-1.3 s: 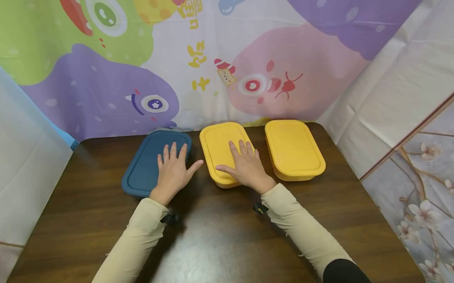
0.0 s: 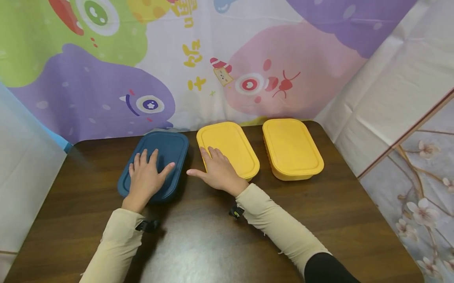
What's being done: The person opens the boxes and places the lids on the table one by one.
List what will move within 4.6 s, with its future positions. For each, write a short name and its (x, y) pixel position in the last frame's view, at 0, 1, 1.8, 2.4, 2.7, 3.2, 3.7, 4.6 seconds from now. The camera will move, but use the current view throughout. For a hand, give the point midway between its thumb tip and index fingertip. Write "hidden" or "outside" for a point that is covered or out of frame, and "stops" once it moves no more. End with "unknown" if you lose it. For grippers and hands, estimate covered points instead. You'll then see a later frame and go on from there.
left hand: (167, 156) (150, 161) (139, 163) (134, 163) (133, 163) (132, 164) (131, 163) (121, 168)
right hand: (194, 158) (177, 167) (178, 173) (176, 173) (177, 172) (177, 171) (177, 170) (171, 168)

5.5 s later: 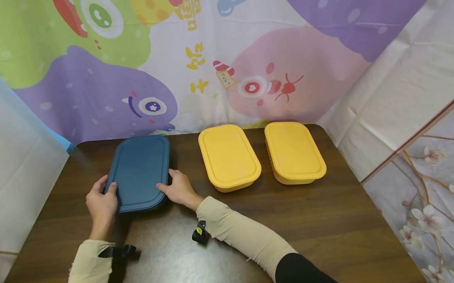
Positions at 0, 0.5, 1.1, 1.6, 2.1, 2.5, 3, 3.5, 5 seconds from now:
left hand: (113, 177) (112, 178) (112, 178) (113, 178) (126, 175) (148, 182) (159, 197) stops

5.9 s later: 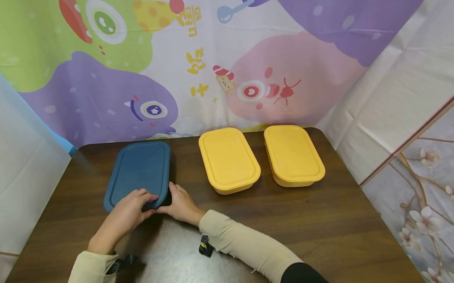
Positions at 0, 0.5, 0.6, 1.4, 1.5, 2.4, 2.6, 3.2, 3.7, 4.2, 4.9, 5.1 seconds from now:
dark blue plastic lid: (139, 175) (139, 174) (139, 174) (138, 174) (138, 174) (137, 172) (137, 172) (136, 170) (134, 167) (132, 165) (127, 160) (124, 158)
left hand: (159, 202) (156, 204) (156, 204) (156, 201) (156, 201) (154, 194) (156, 191) (154, 189) (149, 185) (141, 181) (125, 174) (120, 173)

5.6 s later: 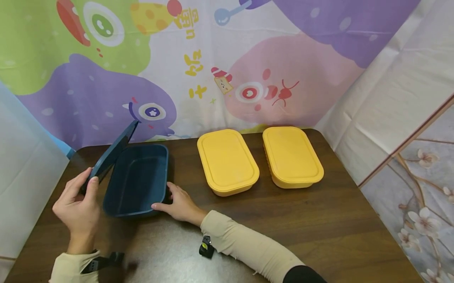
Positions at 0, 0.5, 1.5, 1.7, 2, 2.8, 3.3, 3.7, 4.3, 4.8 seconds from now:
dark blue plastic lid: (110, 156) (96, 159) (74, 165) (73, 167) (74, 171) (77, 176) (80, 178) (81, 179) stops
left hand: (97, 171) (76, 171) (43, 178) (44, 179) (46, 182) (48, 188) (51, 193) (57, 198) (57, 206) (60, 208)

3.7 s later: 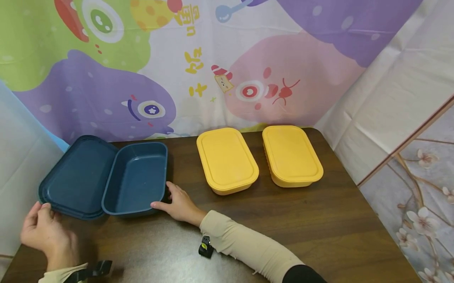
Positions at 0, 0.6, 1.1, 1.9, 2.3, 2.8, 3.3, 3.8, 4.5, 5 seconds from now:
dark blue plastic lid: (79, 177) (79, 179) (81, 179) (81, 181) (82, 184) (84, 186) stops
left hand: (55, 197) (55, 204) (59, 206) (58, 211) (59, 213) (58, 218) (60, 220) (62, 221) (63, 222) (60, 219)

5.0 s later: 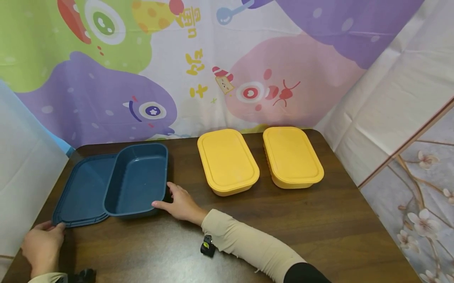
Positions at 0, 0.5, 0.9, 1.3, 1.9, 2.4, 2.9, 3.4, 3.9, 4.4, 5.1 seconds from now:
left hand: (61, 220) (63, 210) (78, 197) (91, 188) (112, 178) (129, 171) (148, 167) (166, 165) (183, 165) (197, 166) (203, 167)
right hand: (162, 190) (163, 186) (165, 183) (165, 181) (166, 177) (170, 172) (180, 167) (190, 162) (202, 160) (217, 158) (233, 155)

